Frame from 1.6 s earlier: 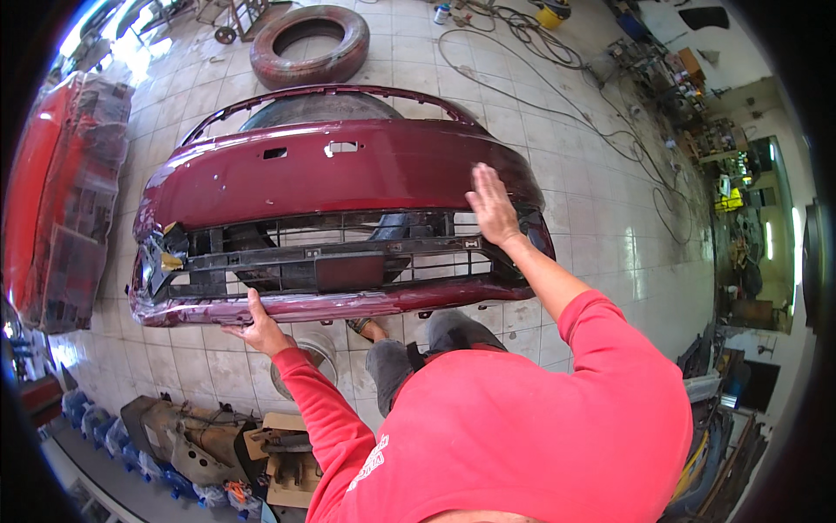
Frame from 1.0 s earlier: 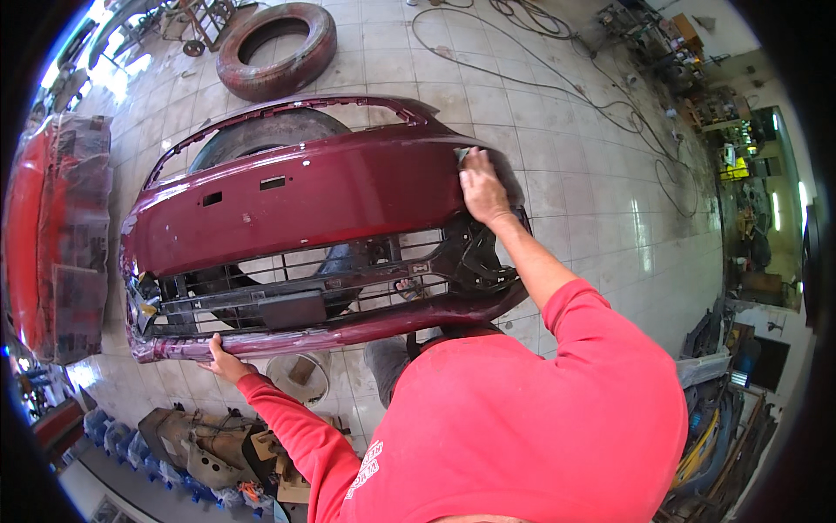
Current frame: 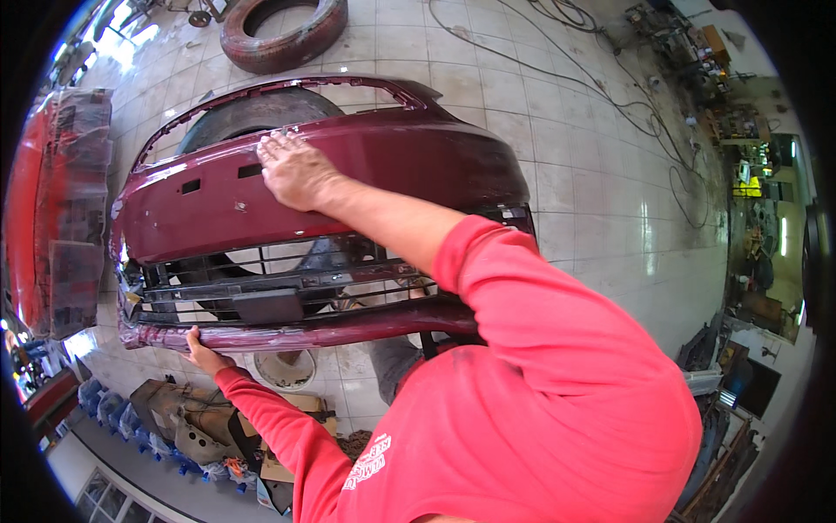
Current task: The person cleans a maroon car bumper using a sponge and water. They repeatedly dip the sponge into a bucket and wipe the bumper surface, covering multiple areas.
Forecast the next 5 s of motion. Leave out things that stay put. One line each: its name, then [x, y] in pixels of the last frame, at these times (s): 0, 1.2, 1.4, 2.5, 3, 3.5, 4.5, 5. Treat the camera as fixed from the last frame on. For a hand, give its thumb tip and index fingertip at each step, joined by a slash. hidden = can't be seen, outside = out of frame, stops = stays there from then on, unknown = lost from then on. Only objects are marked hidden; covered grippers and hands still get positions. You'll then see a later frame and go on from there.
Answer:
dark grey-green sponge pad: [274, 144] hidden hidden hidden [220, 183] [182, 187] [229, 353] [262, 415]
left hand: [193, 329]/[194, 326] [188, 328]/[170, 353] [184, 326]/[160, 322] [189, 326]/[191, 331] [192, 328]/[193, 333] [188, 325]/[189, 329] [197, 322]/[186, 312] [265, 404]/[261, 409]
right hand: [276, 170]/[276, 142] [281, 238]/[262, 202] [339, 237]/[321, 195] [201, 202]/[198, 172] [228, 201]/[224, 171] [184, 206]/[189, 178] [320, 198]/[318, 187] [232, 225]/[218, 187]

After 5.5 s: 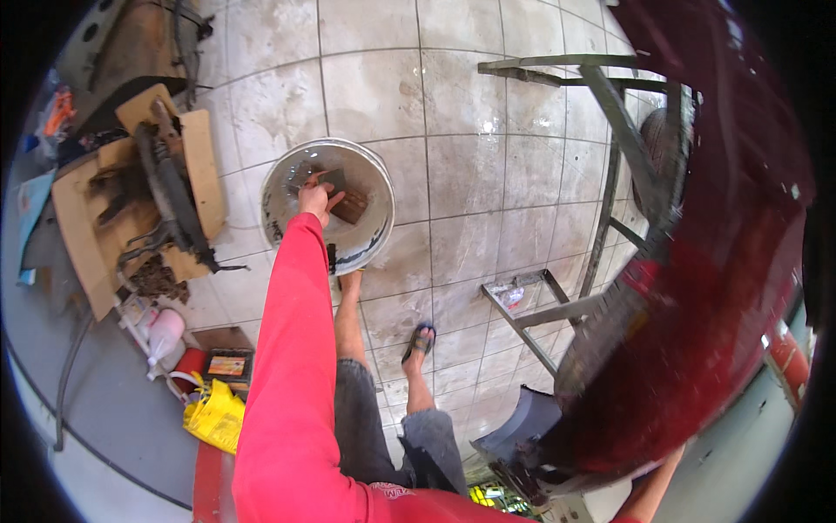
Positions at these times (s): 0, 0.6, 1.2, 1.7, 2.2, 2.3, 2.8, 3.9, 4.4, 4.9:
dark grey-green sponge pad: [332, 182] [334, 199] [689, 439] [629, 410] [649, 399] [668, 382] [721, 303] [664, 396] [655, 401] [667, 396]
left hand: [330, 181]/[328, 172] [313, 190]/[324, 184] [692, 440]/[698, 428] [605, 425]/[637, 405] [628, 416]/[662, 389] [634, 411]/[667, 382] [687, 343]/[718, 299] [627, 420]/[656, 390] [618, 418]/[654, 390] [629, 412]/[665, 383]
right hand: [716, 381]/[715, 361] [712, 397]/[719, 385] [673, 363]/[698, 347] [605, 419]/[624, 408] [617, 410]/[621, 408] [618, 413]/[621, 411] unknown

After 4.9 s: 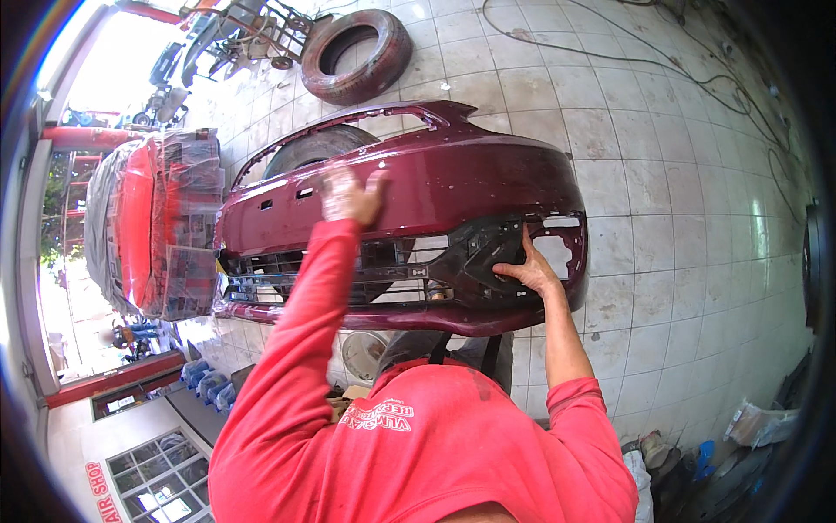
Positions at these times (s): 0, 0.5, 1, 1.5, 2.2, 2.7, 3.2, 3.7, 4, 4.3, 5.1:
dark grey-green sponge pad: [332, 179] [329, 181] [322, 223] [272, 246] [348, 233] [246, 233] [220, 227] [217, 228] [259, 234] [239, 241] [233, 208]
left hand: [394, 175]/[347, 158] [395, 171]/[351, 156] [386, 210]/[338, 195] [310, 221]/[281, 221] [371, 230]/[334, 212] [273, 216]/[253, 208] [242, 201]/[233, 203] [235, 207]/[228, 208] [277, 229]/[257, 213] [272, 227]/[248, 221] [265, 194]/[256, 193]
right hand: [492, 271]/[523, 221] [495, 272]/[526, 223] [495, 277]/[528, 229] [473, 284]/[498, 237] [491, 255]/[515, 235] [456, 251]/[523, 229] [456, 248]/[519, 222] [458, 241]/[521, 218] [455, 241]/[516, 213] [449, 238]/[510, 210] [434, 244]/[500, 213]

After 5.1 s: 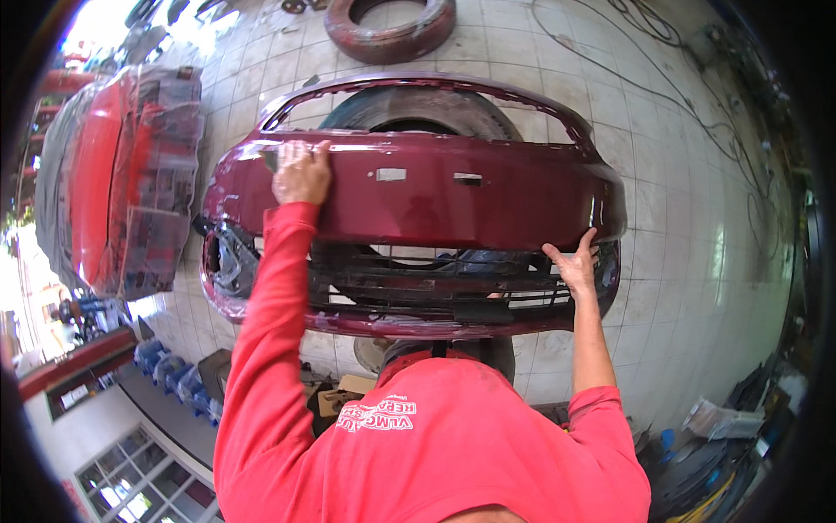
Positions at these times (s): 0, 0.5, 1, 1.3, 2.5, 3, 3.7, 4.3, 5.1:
dark grey-green sponge pad: [276, 160] [316, 143] [413, 143] [542, 159] [390, 147] [279, 150] [251, 146] [356, 145] [550, 156]
left hand: [335, 147]/[314, 144] [367, 150]/[374, 136] [464, 169]/[458, 151] [570, 193]/[553, 167] [432, 164]/[422, 156] [312, 147]/[308, 145] [283, 141]/[279, 141] [398, 164]/[409, 145] [561, 182]/[561, 168]
right hand: [540, 247]/[594, 226] [509, 253]/[574, 225] [512, 253]/[562, 219] [508, 255]/[553, 220] [539, 252]/[578, 217] unknown

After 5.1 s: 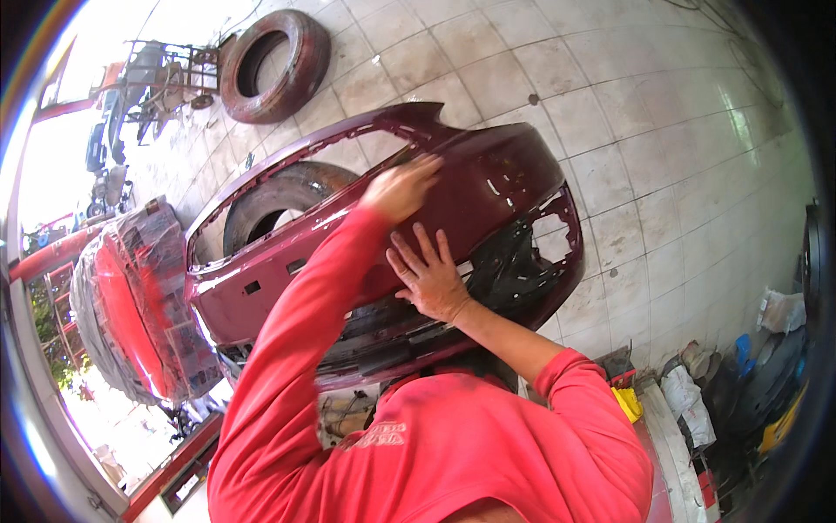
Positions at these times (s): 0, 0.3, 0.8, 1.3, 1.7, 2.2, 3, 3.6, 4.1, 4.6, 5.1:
dark grey-green sponge pad: [406, 160] [307, 213] [257, 249] [218, 275] [222, 268] [223, 280] [293, 233] [215, 346] [376, 363] [363, 380] [376, 400]
maroon car bumper: [313, 320] [313, 320] [313, 320] [313, 320] [313, 320] [313, 320] [313, 320] [313, 320] [346, 285] [327, 306] [311, 267]
left hand: [430, 182]/[431, 161] [337, 227]/[341, 203] [284, 247]/[284, 234] [240, 262]/[237, 260] [231, 262]/[231, 262] [251, 272]/[242, 259] [322, 237]/[323, 228] [227, 339]/[227, 342] [337, 369]/[365, 342] [331, 377]/[352, 356] [375, 409]/[369, 397]
right hand: [403, 300]/[392, 255] [405, 291]/[395, 246] [417, 284]/[407, 237] [430, 280]/[415, 232] [435, 276]/[418, 228] [437, 278]/[424, 226] [413, 285]/[401, 236] [364, 269]/[364, 213] [305, 201]/[332, 185] [252, 239]/[286, 210] [258, 199]/[275, 172]

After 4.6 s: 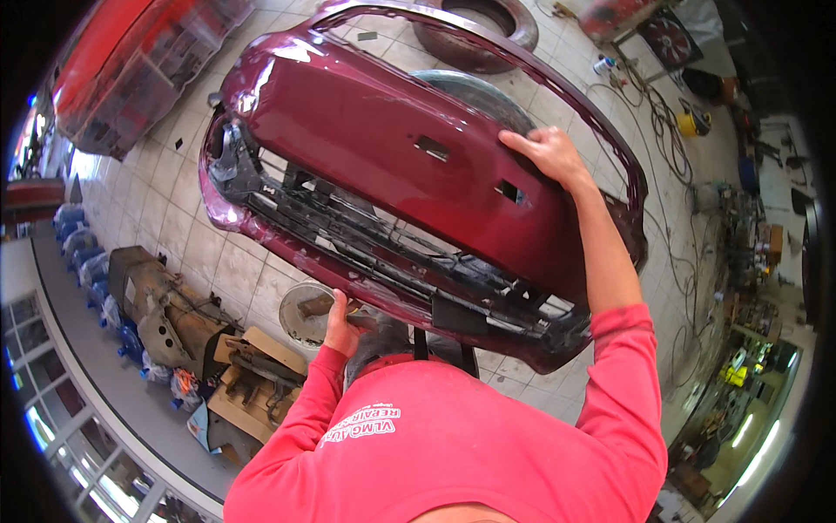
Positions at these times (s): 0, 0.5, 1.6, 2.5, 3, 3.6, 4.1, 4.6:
dark grey-green sponge pad: [362, 320] [332, 345] hidden [553, 233] [620, 254] [510, 166] [580, 203] [604, 236]
maroon car bumper: [434, 235] [422, 188] [420, 215] stops
left hand: [333, 290]/[360, 286] [328, 355]/[320, 336] [324, 303]/[328, 298] [563, 263]/[571, 239] [508, 231]/[502, 199] [479, 182]/[443, 150] [457, 181]/[424, 152] [460, 179]/[427, 150]
right hand: [502, 139]/[530, 162] [486, 109]/[497, 110] [535, 149]/[559, 149] [581, 219]/[541, 216] [638, 244]/[626, 236] [504, 192]/[516, 163] [569, 215]/[572, 197] [592, 231]/[598, 221]

